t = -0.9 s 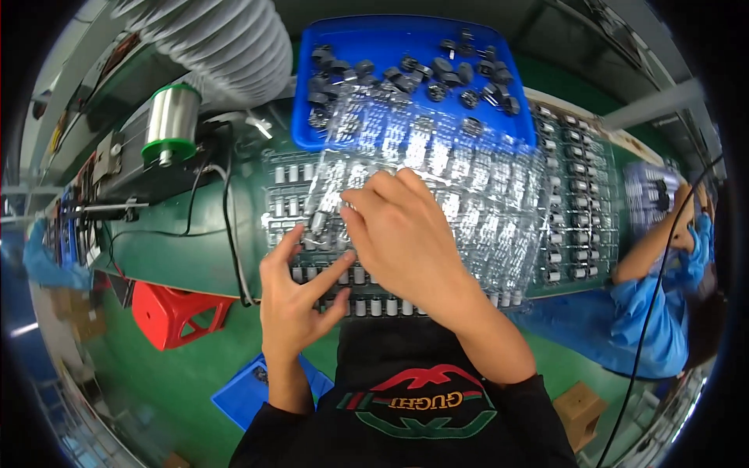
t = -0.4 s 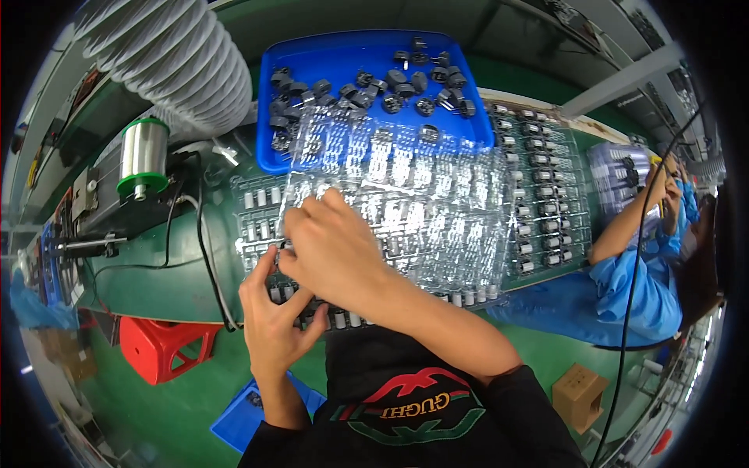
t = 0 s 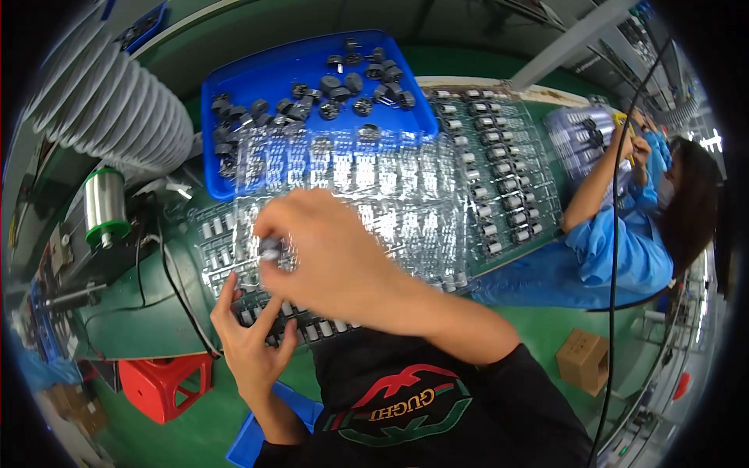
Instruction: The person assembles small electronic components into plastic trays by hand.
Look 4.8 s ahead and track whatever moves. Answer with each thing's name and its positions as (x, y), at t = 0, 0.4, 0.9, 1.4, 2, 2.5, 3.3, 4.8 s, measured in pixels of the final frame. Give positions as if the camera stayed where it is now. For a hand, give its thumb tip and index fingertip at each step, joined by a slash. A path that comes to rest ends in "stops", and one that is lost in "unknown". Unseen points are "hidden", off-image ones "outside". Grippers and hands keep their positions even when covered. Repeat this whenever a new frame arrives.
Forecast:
small black and silver electronic component: (270, 249) (500, 85) (500, 80) (499, 83) (494, 88) (500, 93) stops
left hand: (282, 325)/(274, 297) (220, 331)/(225, 316) (221, 335)/(236, 330) (221, 333)/(238, 327) (220, 333)/(238, 324) (223, 333)/(241, 325) (236, 281)/(228, 277) unknown
right hand: (274, 255)/(273, 226) (506, 80)/(507, 79) (507, 81)/(506, 67) (504, 90)/(500, 78) (503, 98)/(495, 90) (504, 101)/(500, 87) (441, 270)/(457, 233) (386, 368)/(371, 351)

